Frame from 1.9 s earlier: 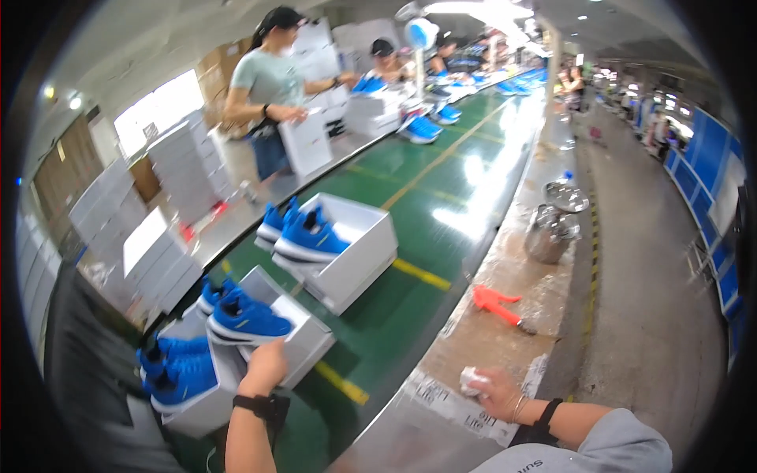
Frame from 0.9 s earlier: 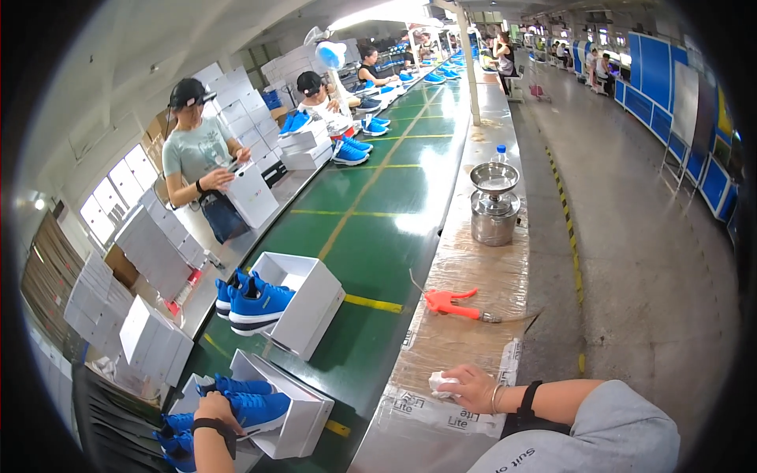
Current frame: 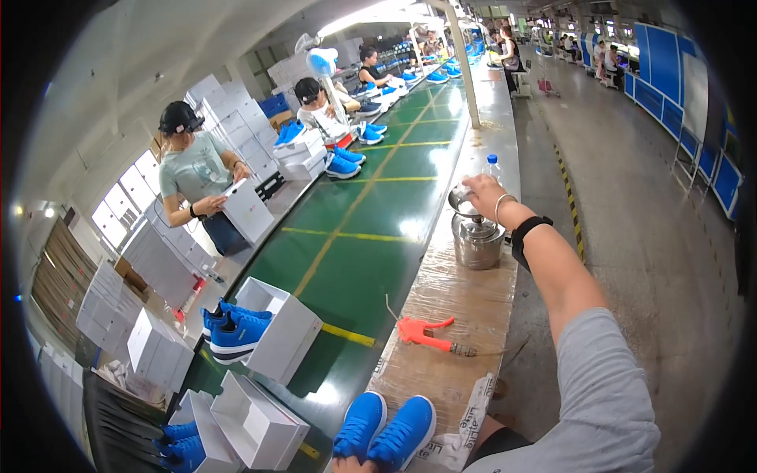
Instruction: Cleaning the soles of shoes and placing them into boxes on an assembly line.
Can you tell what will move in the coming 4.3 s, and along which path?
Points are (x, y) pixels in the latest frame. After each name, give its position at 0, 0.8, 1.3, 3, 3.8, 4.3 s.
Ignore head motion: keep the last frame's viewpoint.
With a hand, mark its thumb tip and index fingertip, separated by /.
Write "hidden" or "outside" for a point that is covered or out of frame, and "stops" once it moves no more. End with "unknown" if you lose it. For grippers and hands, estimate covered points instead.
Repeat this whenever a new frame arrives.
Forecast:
white cleaning cloth: (464, 194) (467, 268) (392, 392) (387, 471) (428, 446) (392, 399)
pair of blue sneakers: (383, 433) (382, 430) (392, 445) (398, 415) (394, 415) (393, 420)
left hand: outside/(369, 470) (334, 451)/(362, 437) (365, 464)/(384, 454) (370, 450)/(391, 433) (369, 436)/(387, 426) (370, 434)/(387, 425)
right hand: (472, 199)/(462, 185) (460, 250)/(450, 240) (403, 403)/(389, 398) (416, 468)/outside (444, 446)/(428, 449) (405, 402)/(391, 398)

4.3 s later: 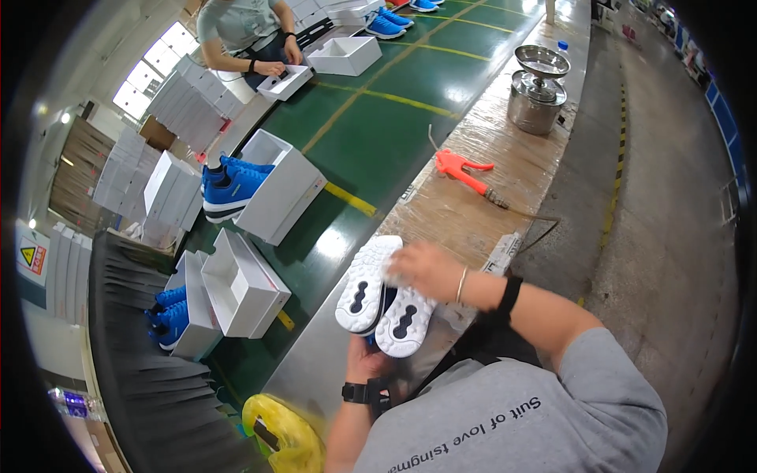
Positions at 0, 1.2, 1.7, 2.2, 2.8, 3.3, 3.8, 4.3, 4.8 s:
white cleaning cloth: (392, 271) (445, 242) (446, 241) (449, 248) (434, 242) (532, 63) (530, 70) (545, 100) (418, 264)
pair of blue sneakers: (387, 296) (194, 277) stops
pair of blue sneakers: (234, 186) (234, 186) (234, 186) (238, 205) (196, 196) (387, 287) (390, 285) (390, 259) (400, 284)
left hand: (358, 307)/(379, 301) (281, 332)/(271, 294) (222, 260)/(214, 253) (217, 202)/(216, 199) (166, 224)/(159, 215) (360, 316)/(345, 294) (367, 349)/(364, 315) (355, 295)/(368, 290) (359, 310)/(386, 300)
right hand: (404, 278)/(390, 270) (458, 251)/(443, 239) (460, 252)/(446, 242) (461, 264)/(447, 250) (446, 258)/(430, 243) (541, 76)/(533, 56) (537, 75)/(528, 65) (551, 82)/(543, 74) (427, 275)/(415, 265)

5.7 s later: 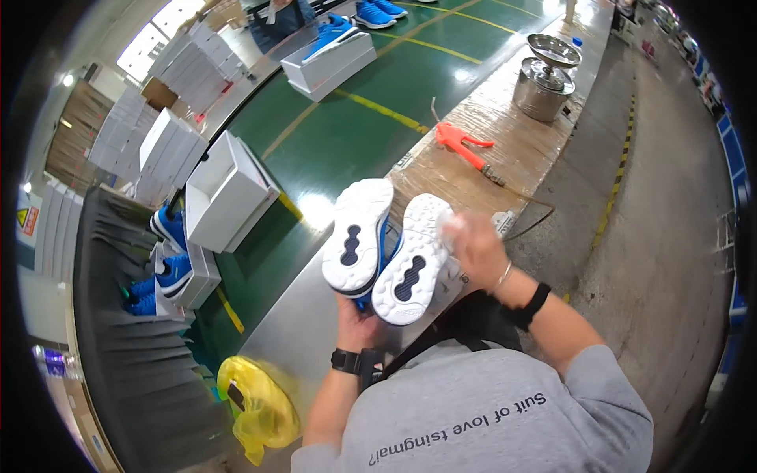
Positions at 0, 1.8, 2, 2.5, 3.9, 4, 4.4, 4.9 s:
white cleaning cloth: (446, 227) (327, 263) (347, 222) (345, 260) (390, 164) stops
pair of blue sneakers: (384, 248) (418, 251) (422, 257) (418, 245) (414, 238) stops
left hand: (340, 273)/(367, 264) (365, 282)/(387, 273) (367, 277)/(392, 269) (393, 287)/(389, 264) (356, 238)/(356, 234) (356, 237)/(357, 231) (356, 232)/(359, 226) (354, 226)/(353, 223)
right hand: (457, 243)/(447, 230) (359, 254)/(333, 260) (371, 231)/(350, 231) (382, 268)/(353, 270) (404, 172)/(392, 164) stops

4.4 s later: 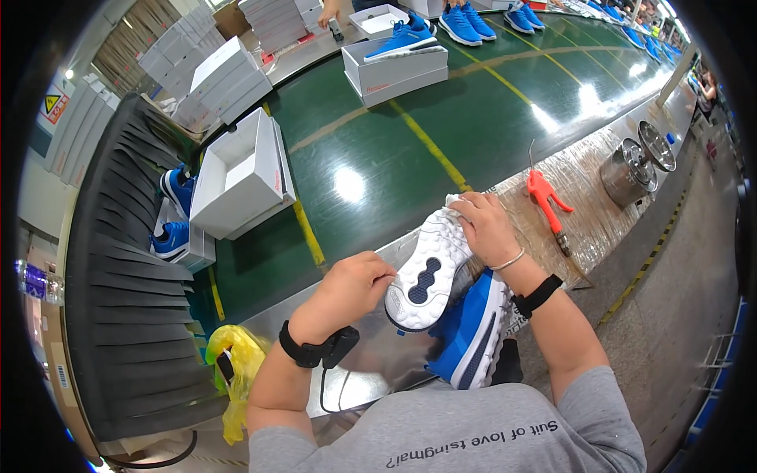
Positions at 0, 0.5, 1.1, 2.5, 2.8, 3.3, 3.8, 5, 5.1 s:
white cleaning cloth: (453, 203) (456, 201) (456, 200) hidden (465, 194) (466, 193) hidden (471, 191) (476, 190)
pair of blue sneakers: (450, 296) (453, 294) (453, 293) (462, 283) (462, 284) (463, 283) (467, 280) (468, 281) (474, 281)
left hand: (388, 279)/(394, 273) (389, 273)/(388, 268) (400, 272)/(403, 268) (402, 266)/(411, 259) (413, 267)/(415, 262) (408, 263)/(406, 259) (417, 262)/(421, 255) (380, 256)/(378, 255) (374, 247)/(375, 246)

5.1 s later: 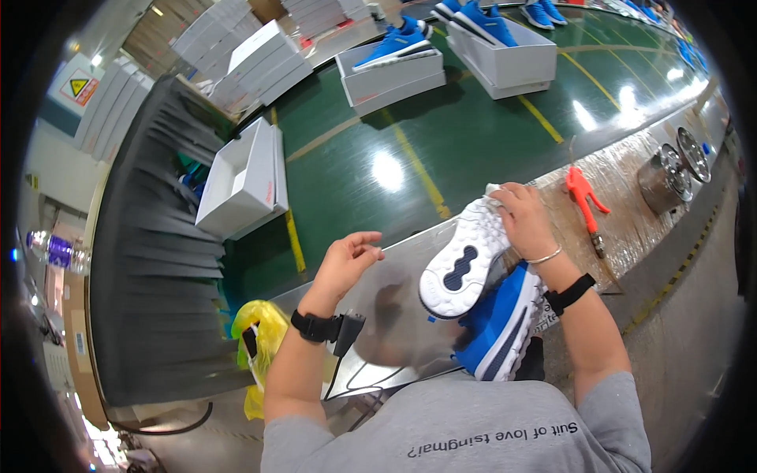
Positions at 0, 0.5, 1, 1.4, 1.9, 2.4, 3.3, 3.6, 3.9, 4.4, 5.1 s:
white cleaning cloth: (493, 193) (530, 204) (561, 215) (578, 228) (568, 240) (559, 238) (561, 249) (568, 254) (571, 260) (574, 256) (564, 258)
pair of blue sneakers: (483, 290) (482, 290) (490, 297) (500, 297) (434, 231) (484, 299) (315, 212) (199, 151) (211, 177) (219, 154) (207, 170)
open white shoebox: (392, 77) (392, 77) (392, 77) (392, 77) (392, 77) (392, 77) (392, 77) (392, 77) (392, 77) (392, 77) (342, 88)
left hand: (381, 249)/(384, 247) (421, 293)/(439, 301) (441, 325)/(455, 314) (454, 332)/(477, 313) (436, 300)/(437, 278) (445, 371)/(443, 353) (281, 226)/(282, 233) (171, 133)/(178, 144) (184, 155)/(184, 160) (212, 175)/(215, 165) (315, 94)/(314, 112)

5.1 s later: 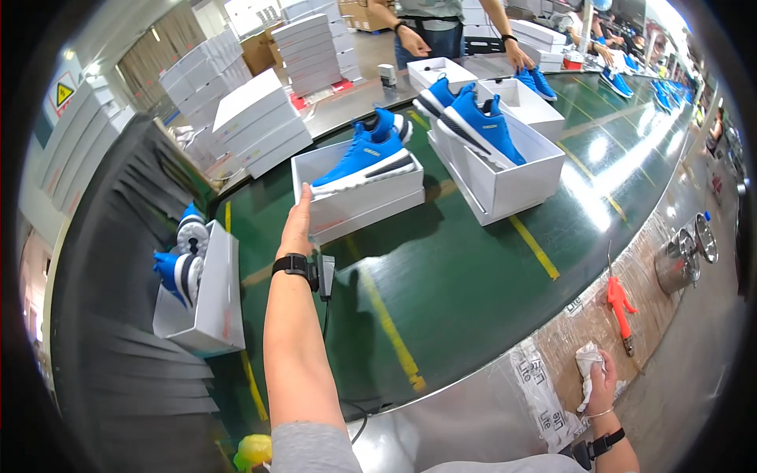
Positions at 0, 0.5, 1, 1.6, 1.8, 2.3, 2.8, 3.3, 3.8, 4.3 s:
blue sneaker: (364, 162) (364, 162) (413, 283) (340, 259) (368, 328) (433, 449) (437, 449) (427, 442) (606, 365) (623, 371)
blue sneaker: (389, 128) (389, 128) (389, 128) (390, 244) (427, 222) (468, 414) (485, 424) (480, 414) (640, 409) (623, 409)
open white shoebox: (357, 195) (368, 228) (393, 299) stops
orange air blow gun: (620, 305) (620, 305) (620, 305) (620, 305) (620, 305) (620, 305) (622, 303) (610, 285) (659, 412) (640, 468)
left hand: (311, 187)/(305, 203) (314, 246)/(319, 248) (422, 300)/(403, 269) (369, 295)/(345, 274) (410, 390)/(390, 376) outside (505, 467)/(480, 442) (508, 449)/(472, 432) (610, 467)/(617, 443) (594, 432)/(601, 420)
right hand: (595, 365)/(596, 353) (590, 368)/(593, 354) (570, 338)/(577, 305) (439, 263)/(427, 222) (502, 275)/(520, 240) (502, 460)/(505, 449) (617, 326)/(628, 303) (608, 307)/(618, 286) (655, 417)/(652, 407) outside/(627, 470)

